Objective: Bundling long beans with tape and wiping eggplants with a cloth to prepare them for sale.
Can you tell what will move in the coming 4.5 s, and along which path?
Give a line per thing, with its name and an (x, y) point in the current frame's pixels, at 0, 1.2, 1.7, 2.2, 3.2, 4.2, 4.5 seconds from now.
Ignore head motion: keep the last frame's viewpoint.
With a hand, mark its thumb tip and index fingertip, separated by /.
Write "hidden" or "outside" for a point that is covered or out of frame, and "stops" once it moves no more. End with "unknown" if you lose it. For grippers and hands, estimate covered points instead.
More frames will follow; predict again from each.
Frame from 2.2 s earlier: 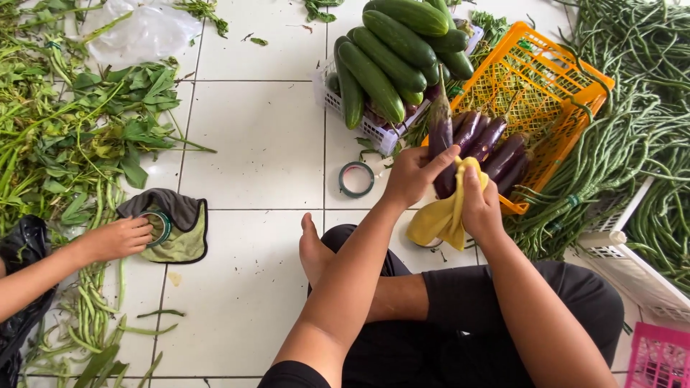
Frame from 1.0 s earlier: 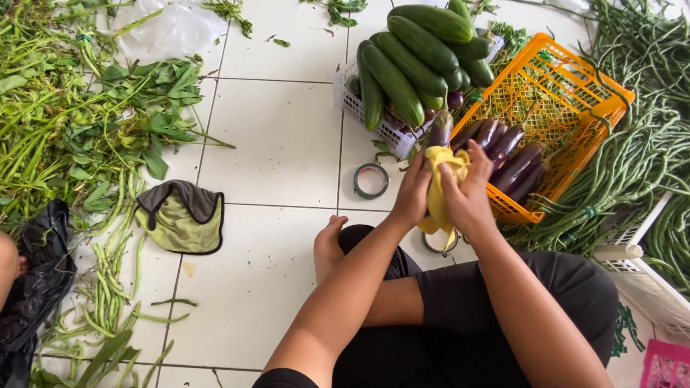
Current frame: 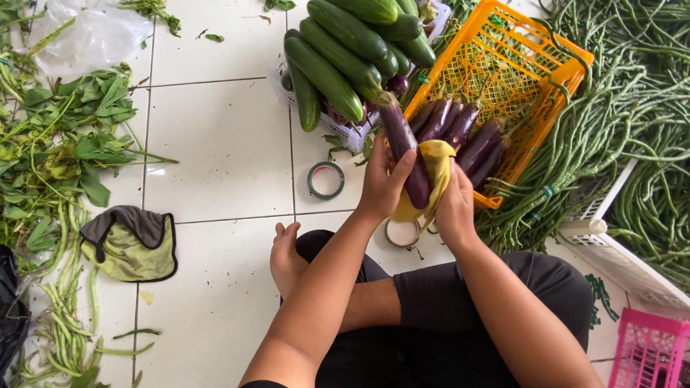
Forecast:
yellow cloth: (436, 172) (440, 161) (441, 163) (444, 177) (405, 183) (425, 151) (390, 185)
slender purple eggplant: (404, 149) (414, 156) (416, 159) (416, 164) (374, 142) (424, 133) (356, 127)
left hand: (415, 153)/(402, 125) (388, 162)/(405, 134) (388, 164)/(407, 136) (374, 161)/(406, 137) (372, 156)/(372, 132) (403, 162)/(417, 150) (348, 145)/(353, 122)
right hand: (454, 164)/(428, 168) (487, 176)/(445, 156) (473, 158)/(457, 144) (459, 173)/(435, 158) (411, 190)/(410, 163) (424, 178)/(439, 144) (397, 194)/(397, 164)

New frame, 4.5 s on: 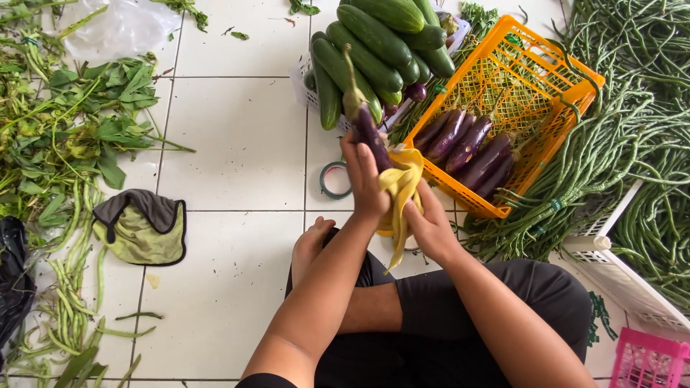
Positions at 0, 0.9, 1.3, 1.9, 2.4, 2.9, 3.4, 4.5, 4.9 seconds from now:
yellow cloth: (401, 192) (434, 194) (452, 210) (446, 244) (482, 176) (455, 231) (497, 297) outside outside
slender purple eggplant: (369, 135) (390, 151) (435, 167) (446, 165) (503, 95) (504, 103) stops
left hand: (366, 149)/(371, 128) (391, 150)/(399, 132) (447, 189)/(438, 146) (422, 182)/(421, 138) (414, 188)/(408, 163) (470, 263)/(458, 193) (502, 313)/(506, 281) outside outside
right hand: (408, 201)/(410, 172) (432, 194)/(455, 156) (495, 151)/(456, 145) (460, 190)/(445, 200) (493, 122)/(482, 145) (471, 211)/(466, 190) (601, 344)/(591, 317) outside outside

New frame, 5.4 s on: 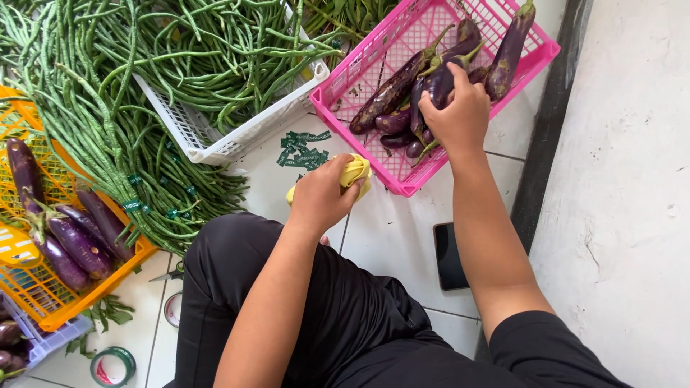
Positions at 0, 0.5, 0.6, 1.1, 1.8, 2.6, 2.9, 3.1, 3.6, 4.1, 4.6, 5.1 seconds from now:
yellow cloth: (355, 172) (353, 176) (354, 176) (351, 178) (352, 177) (349, 146) (333, 198) (300, 241) (43, 255) outside (26, 259) (59, 296)
purple eggplant with long curved stem: (473, 116) (473, 116) (473, 116) (473, 116) (474, 106) (366, 189) (269, 193) (196, 237) outside outside outside outside
plump dark eggplant: (441, 84) (395, 82) (404, 87) stops
left hand: (358, 183)/(349, 163) (356, 189)/(349, 165) (357, 188)/(349, 164) (354, 190)/(348, 166) (353, 191)/(347, 167) (360, 199)/(340, 174) (311, 214)/(287, 201) (251, 251)/(225, 232) (52, 349)/(78, 326) (8, 371)/(32, 344) outside outside
right hand: (427, 96)/(450, 68) (404, 136)/(403, 116) (394, 143)/(392, 115) (391, 136)/(394, 120) (441, 134)/(453, 118) (421, 170)/(389, 170) (334, 179)/(317, 149) (280, 222)/(270, 219) (16, 226)/(17, 213) (22, 342)/outside (56, 276)/(32, 264) (59, 299)/(46, 289)

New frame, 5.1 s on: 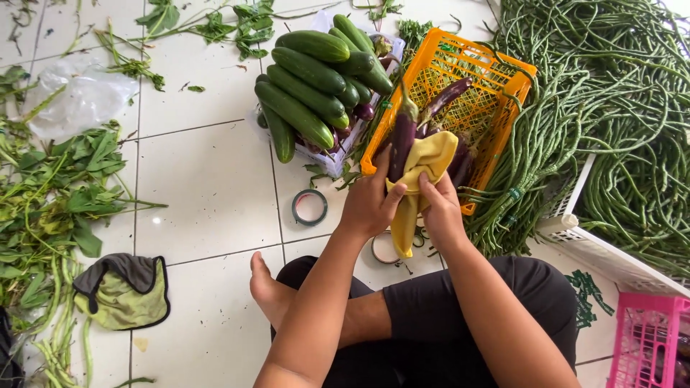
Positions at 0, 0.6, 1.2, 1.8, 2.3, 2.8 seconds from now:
yellow cloth: (423, 175) (426, 199) (425, 245) (414, 308) (479, 258) (442, 294)
purple eggplant with long curved stem: (402, 145) (414, 203) (413, 258) (371, 333) (448, 362) (427, 306)
left hand: (404, 185)/(392, 144) (407, 232)/(403, 202) (419, 292)/(393, 249) (405, 342)/(394, 309) (466, 371)/(460, 356) (448, 322)/(424, 281)
right hand: (426, 178)/(422, 163) (422, 196)/(417, 184) (412, 259)/(406, 245) (404, 334)/(419, 277) (472, 270)/(492, 245) (444, 297)/(455, 247)

